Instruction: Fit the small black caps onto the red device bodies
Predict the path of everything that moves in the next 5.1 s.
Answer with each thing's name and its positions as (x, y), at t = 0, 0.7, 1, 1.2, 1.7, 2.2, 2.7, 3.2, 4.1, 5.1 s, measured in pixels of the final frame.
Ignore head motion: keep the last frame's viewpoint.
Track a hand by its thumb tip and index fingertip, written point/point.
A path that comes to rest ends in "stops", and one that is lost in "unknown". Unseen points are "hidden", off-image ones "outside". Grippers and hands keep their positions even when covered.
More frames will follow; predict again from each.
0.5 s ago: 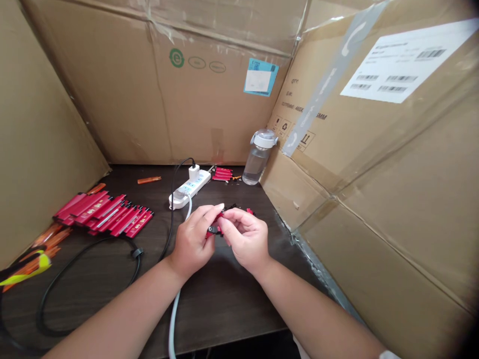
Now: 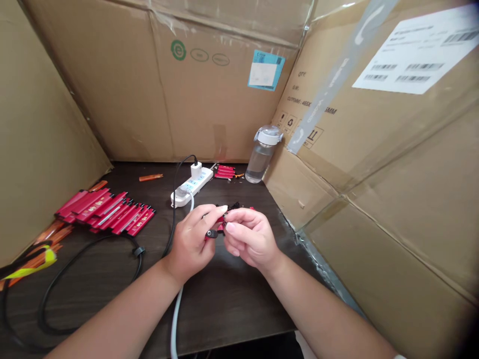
bunch of red device bodies: (212, 229) (211, 235) (213, 234) (215, 232) (218, 231) (208, 216) (210, 218) (214, 216) (215, 219) (211, 216)
left hand: (210, 229)/(226, 208) (214, 230)/(228, 214) (214, 231)/(228, 212) (212, 232)/(232, 212) (212, 231)/(232, 211) (207, 216)/(207, 202) (201, 223)/(206, 212) (212, 223)/(212, 218) (217, 224)/(217, 223) (211, 223)/(209, 218)
right hand: (228, 227)/(228, 220) (230, 230)/(229, 226) (228, 228)/(229, 226) (228, 224)/(232, 225) (232, 218)/(236, 223) (240, 205)/(240, 208) (237, 213)/(235, 211) (232, 208)/(226, 206) (231, 219)/(222, 222) (228, 223)/(218, 224)

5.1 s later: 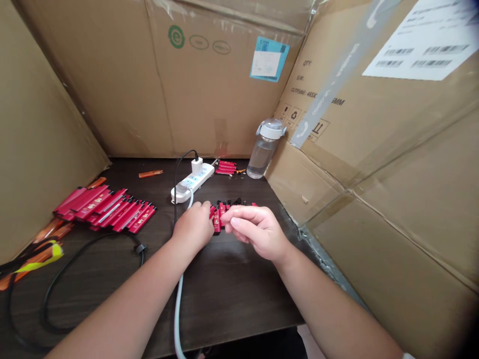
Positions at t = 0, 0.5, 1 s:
left hand: (213, 219)/(211, 215) (218, 219)/(215, 219) (218, 215)/(219, 206)

